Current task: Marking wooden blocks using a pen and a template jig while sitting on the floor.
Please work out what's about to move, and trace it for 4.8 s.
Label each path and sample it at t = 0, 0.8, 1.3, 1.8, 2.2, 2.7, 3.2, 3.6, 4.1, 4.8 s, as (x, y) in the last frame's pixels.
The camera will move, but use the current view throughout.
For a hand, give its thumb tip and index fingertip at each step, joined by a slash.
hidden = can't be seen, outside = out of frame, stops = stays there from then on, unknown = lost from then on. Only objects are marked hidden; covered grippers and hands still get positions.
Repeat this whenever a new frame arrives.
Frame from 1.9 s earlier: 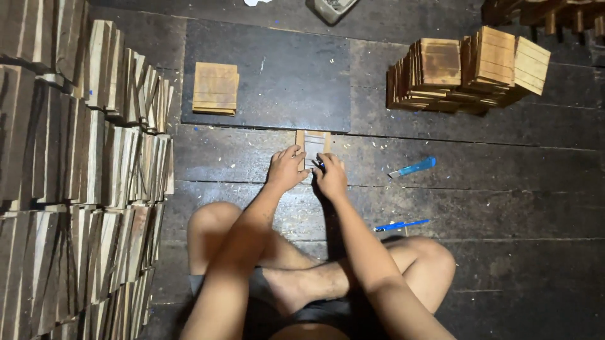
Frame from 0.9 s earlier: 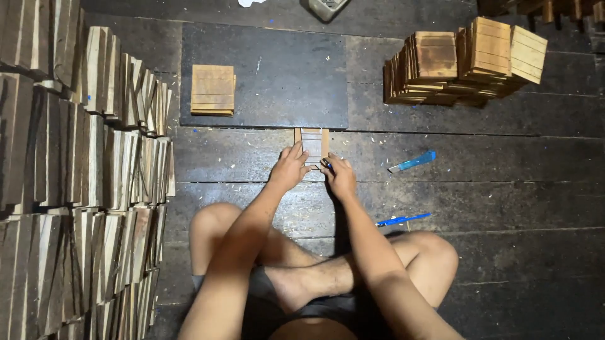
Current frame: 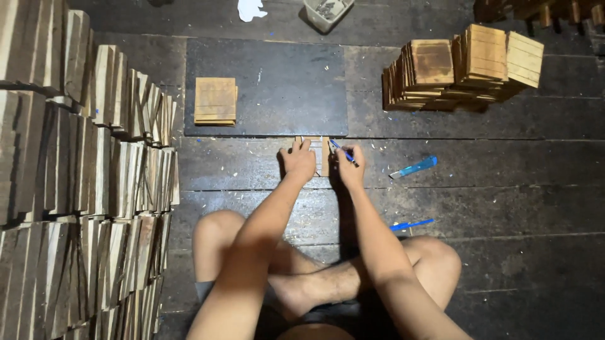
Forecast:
blue pen: (344, 153) (336, 186) (337, 146) (338, 193) (347, 150) (308, 147) (306, 129) (304, 146) (293, 110) (335, 191)
left hand: (313, 167)/(312, 156) (310, 161)/(312, 158) (312, 166)/(312, 158) (312, 160)/(313, 157) (336, 179)/(325, 161) (330, 171)/(329, 172) (341, 185)/(333, 174) (343, 185)/(334, 175) (333, 177)/(319, 160) (308, 160)/(285, 136)
right hand: (339, 148)/(342, 148) (330, 181)/(332, 183) (331, 142)/(331, 141) (332, 188)/(334, 188) (338, 150)/(343, 147) (301, 160)/(307, 157) (301, 142)/(305, 140) (298, 158)/(305, 155) (294, 124)/(297, 122) (330, 188)/(333, 188)

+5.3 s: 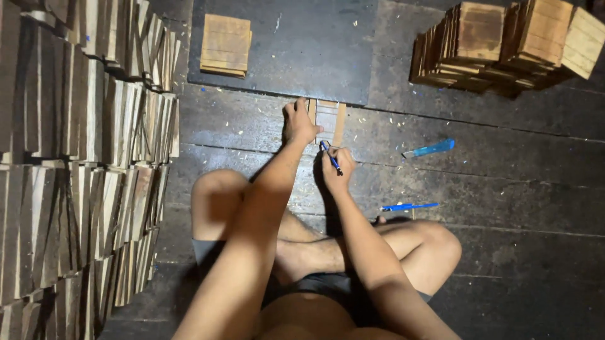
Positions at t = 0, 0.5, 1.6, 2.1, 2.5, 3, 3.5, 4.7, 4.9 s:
blue pen: (332, 159) (334, 158) (333, 156) (331, 156) (335, 156) (343, 99) (345, 89) (336, 87) (338, 79)
right hand: (326, 149)/(332, 157) (329, 149)/(335, 158) (329, 149)/(333, 157) (326, 148)/(331, 156) (332, 151)/(336, 157) (334, 98)/(340, 100) (333, 93)/(338, 92) (327, 90)/(331, 91) (330, 87)/(333, 86)

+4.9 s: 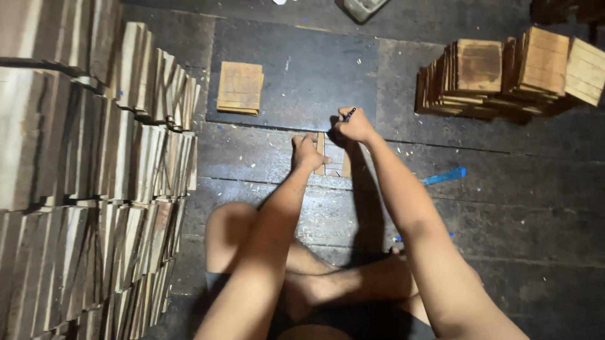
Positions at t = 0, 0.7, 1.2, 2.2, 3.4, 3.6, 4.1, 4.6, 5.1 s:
blue pen: (346, 117) (391, 157) (410, 212) (418, 206) (474, 75) (476, 80) (460, 106) (321, 177) (342, 172)
gray lined template: (334, 156) (337, 154) (338, 152) (370, 175) (370, 175) (375, 167) (338, 162) (281, 154) (310, 154)
light brown wooden tile: (333, 155) (333, 155) (342, 159) (339, 159) (233, 84) stops
dark-stained wooden tile: (479, 66) (479, 66) (479, 66) (479, 66) (482, 63) (485, 64) (471, 81) (329, 164) (333, 156)
left hand: (331, 162)/(317, 141) (336, 160)/(320, 137) (348, 167)/(334, 145) (339, 162)/(330, 149) (311, 137)/(299, 118) (388, 187)/(376, 158) (345, 174)/(334, 155) (293, 169)/(273, 154) (321, 169)/(306, 153)
right hand: (338, 124)/(341, 123) (378, 153)/(383, 154) (399, 200)/(401, 198) (412, 195)/(414, 193) (447, 86)/(487, 69) (453, 89)/(483, 79) (463, 103)/(470, 109) (308, 178)/(312, 178) (336, 180)/(342, 164)

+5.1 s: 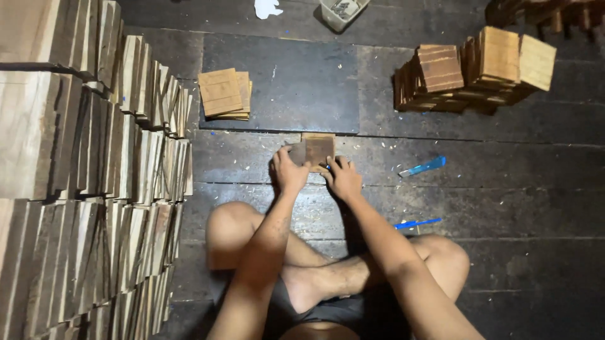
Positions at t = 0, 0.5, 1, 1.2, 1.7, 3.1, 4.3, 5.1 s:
blue pen: (328, 168) (368, 166) (356, 167) (352, 166) (340, 148) (345, 156) (341, 186) (315, 150)
gray lined template: (297, 154) (319, 150) (317, 153) (318, 153) (320, 152) (320, 149) (321, 156) (321, 155)
left hand: (308, 166)/(293, 151) (334, 163)/(325, 145) (324, 171)/(320, 151) (325, 171)/(320, 151) (321, 163)/(321, 153) (319, 166)/(318, 157) (320, 165)/(320, 158) (344, 188)/(338, 183)
right hand: (323, 175)/(328, 160) (376, 156)/(366, 151) (351, 162)/(352, 157) (346, 162)/(347, 159) (334, 144)/(338, 146) (340, 154)/(344, 158) (333, 178)/(341, 184) (307, 160)/(309, 150)

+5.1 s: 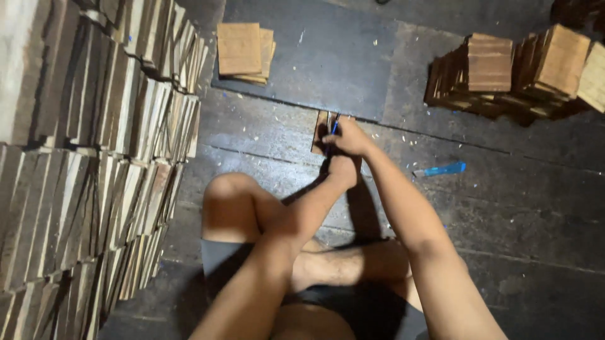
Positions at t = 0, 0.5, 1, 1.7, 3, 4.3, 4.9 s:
blue pen: (333, 131) (329, 128) (323, 103) (327, 108) (322, 125) (342, 169) (342, 164)
left hand: (354, 176)/(349, 169) (355, 177)/(349, 170) (354, 180)/(344, 164) (356, 178)/(346, 159) (362, 183)/(349, 162) (333, 140)/(312, 118) (335, 141)/(315, 119)
right hand: (322, 141)/(326, 130) (319, 137)/(325, 130) (315, 118)/(319, 115) (319, 123)/(323, 117) (319, 133)/(322, 129) (334, 161)/(341, 166) (336, 155)/(342, 164)

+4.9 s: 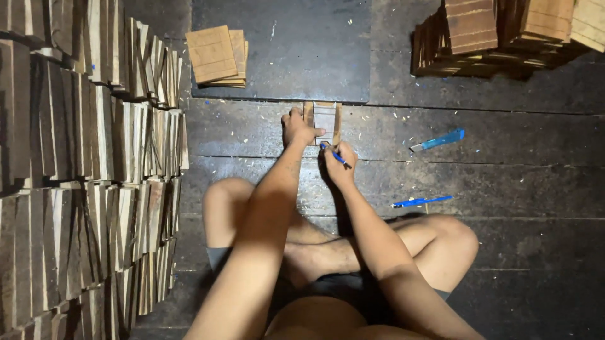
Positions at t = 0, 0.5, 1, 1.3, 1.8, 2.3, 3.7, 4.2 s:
blue pen: (337, 156) (334, 156) (331, 159) (333, 156) (352, 123) (334, 100) (343, 88) (376, 138)
left hand: (326, 134)/(303, 115) (325, 135)/(303, 116) (324, 133)/(302, 115) (324, 133)/(303, 115) (324, 134)/(303, 115) (322, 134)/(301, 114) (322, 132)/(302, 112) (333, 143)/(315, 117)
right hand: (329, 148)/(336, 157) (328, 150)/(335, 158) (325, 149)/(329, 157) (327, 149)/(332, 156) (343, 119)/(348, 122) (325, 102)/(331, 101) (331, 96)/(336, 94) (366, 126)/(370, 126)

